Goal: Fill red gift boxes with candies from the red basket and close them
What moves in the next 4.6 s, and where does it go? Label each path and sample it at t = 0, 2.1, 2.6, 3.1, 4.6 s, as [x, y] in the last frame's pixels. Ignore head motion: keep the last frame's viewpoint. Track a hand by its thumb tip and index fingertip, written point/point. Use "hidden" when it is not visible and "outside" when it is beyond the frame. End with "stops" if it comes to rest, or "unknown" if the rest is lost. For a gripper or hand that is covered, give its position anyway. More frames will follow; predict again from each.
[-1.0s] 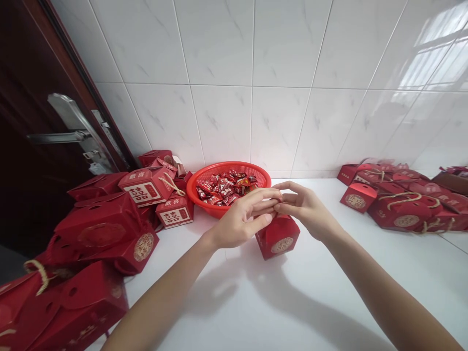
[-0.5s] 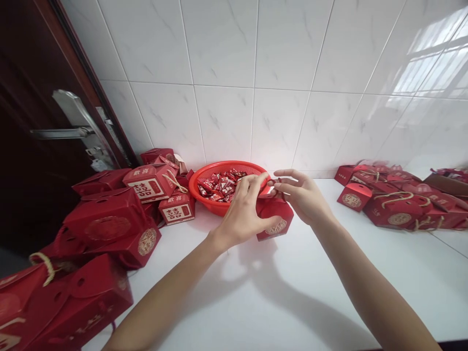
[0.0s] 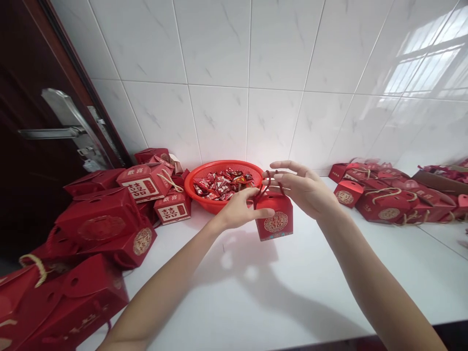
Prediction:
red gift box with gold emblem: [273, 214] [384, 222] stops
red gift box with gold emblem and white interior: [99, 220] [99, 220] [99, 220] [109, 224] [256, 229]
left hand: [276, 213]/[269, 200] [274, 209]/[273, 216] [223, 174]/[225, 173] [139, 193]/[119, 193] [259, 219]/[247, 225]

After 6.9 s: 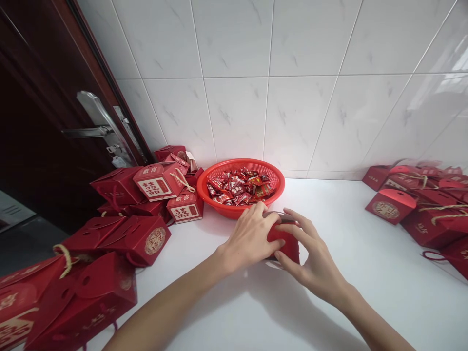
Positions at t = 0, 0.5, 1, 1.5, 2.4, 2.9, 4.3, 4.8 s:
red gift box with gold emblem and white interior: [283, 242] [282, 245] [280, 245] [272, 242] [272, 248] [269, 247] [270, 242] [270, 242]
left hand: [280, 238]/[279, 225] [284, 243]/[276, 225] [271, 238]/[276, 222] [245, 236]/[272, 216] [279, 275]/[262, 213] [268, 270]/[263, 215] unknown
right hand: [278, 248]/[274, 231] [273, 257]/[274, 229] [269, 256]/[270, 226] [283, 241]/[289, 231] [294, 240]/[279, 242] [269, 252]/[267, 226] [299, 237]/[294, 215] unknown

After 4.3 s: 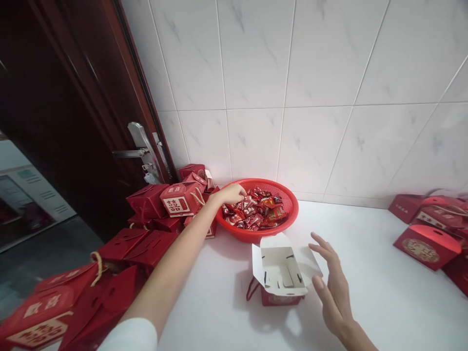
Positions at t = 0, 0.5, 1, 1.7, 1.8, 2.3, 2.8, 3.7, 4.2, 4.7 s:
red and white wrapped candies: hidden hidden [244, 190] [265, 198] [263, 197] [263, 197] [263, 198] [267, 195] [266, 200] [265, 205]

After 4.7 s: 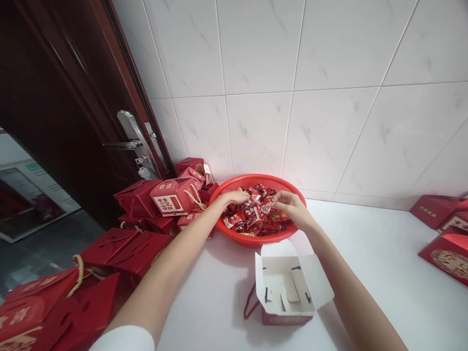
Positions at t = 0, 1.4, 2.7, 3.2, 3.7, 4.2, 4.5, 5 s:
red and white wrapped candies: [267, 207] [272, 202] [270, 192] stops
left hand: [253, 201]/[252, 198] [269, 197]/[266, 200] [271, 202]/[273, 199] [270, 202]/[273, 199] [270, 203]/[272, 204] [270, 204]/[270, 205] [270, 202]/[273, 202] [270, 203]/[273, 201]
right hand: [271, 204]/[276, 204] [265, 204]/[276, 199] [273, 192]/[275, 194] [272, 194]/[276, 195] [272, 194]/[273, 195] stops

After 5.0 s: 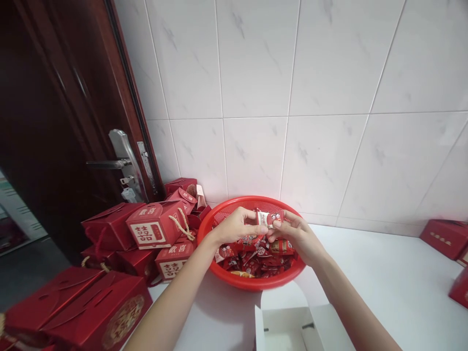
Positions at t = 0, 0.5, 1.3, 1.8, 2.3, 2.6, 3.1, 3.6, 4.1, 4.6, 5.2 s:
red and white wrapped candies: [268, 219] [269, 219] [270, 223] [270, 223] [271, 223] [270, 225] [278, 217] [280, 218] [278, 219] [278, 220] [271, 237]
red patterned candy packet: hidden hidden hidden hidden hidden hidden hidden hidden hidden [254, 210] [243, 204]
left hand: [272, 233]/[274, 230] [272, 231]/[272, 234] [266, 222]/[268, 210] [266, 219]/[268, 212] [262, 212]/[267, 210] [267, 223]/[269, 221] [245, 220]/[247, 222] unknown
right hand: [274, 222]/[272, 223] [273, 223]/[272, 223] [280, 233]/[272, 217] [275, 224]/[271, 216] [275, 223]/[273, 217] [273, 224]/[272, 221] [278, 218]/[279, 214] [279, 218]/[280, 215] [278, 219]/[278, 214] [278, 216]/[278, 217] [268, 230]/[273, 232]

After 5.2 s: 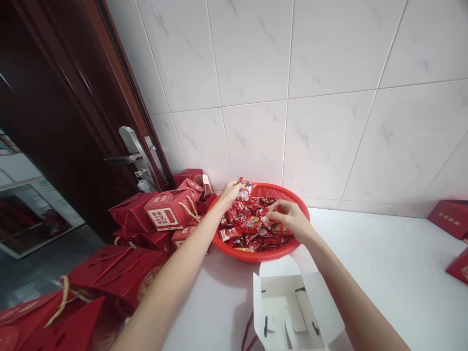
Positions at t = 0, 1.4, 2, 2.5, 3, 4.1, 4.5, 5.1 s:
red patterned candy packet: [245, 190] [275, 199] [276, 198] [274, 200] [268, 208] [271, 211] stops
left hand: [245, 187]/[243, 189] [258, 205]/[257, 204] [254, 199]/[253, 199] [251, 199]/[253, 192] [253, 207]/[257, 196] [243, 218]/[254, 209] [235, 210]/[241, 206] [245, 213]/[244, 211]
right hand: [265, 212]/[271, 214] [276, 201]/[276, 198] [275, 199]/[275, 197] [273, 197]/[272, 196] [264, 207]/[265, 207] [267, 207]/[267, 206] stops

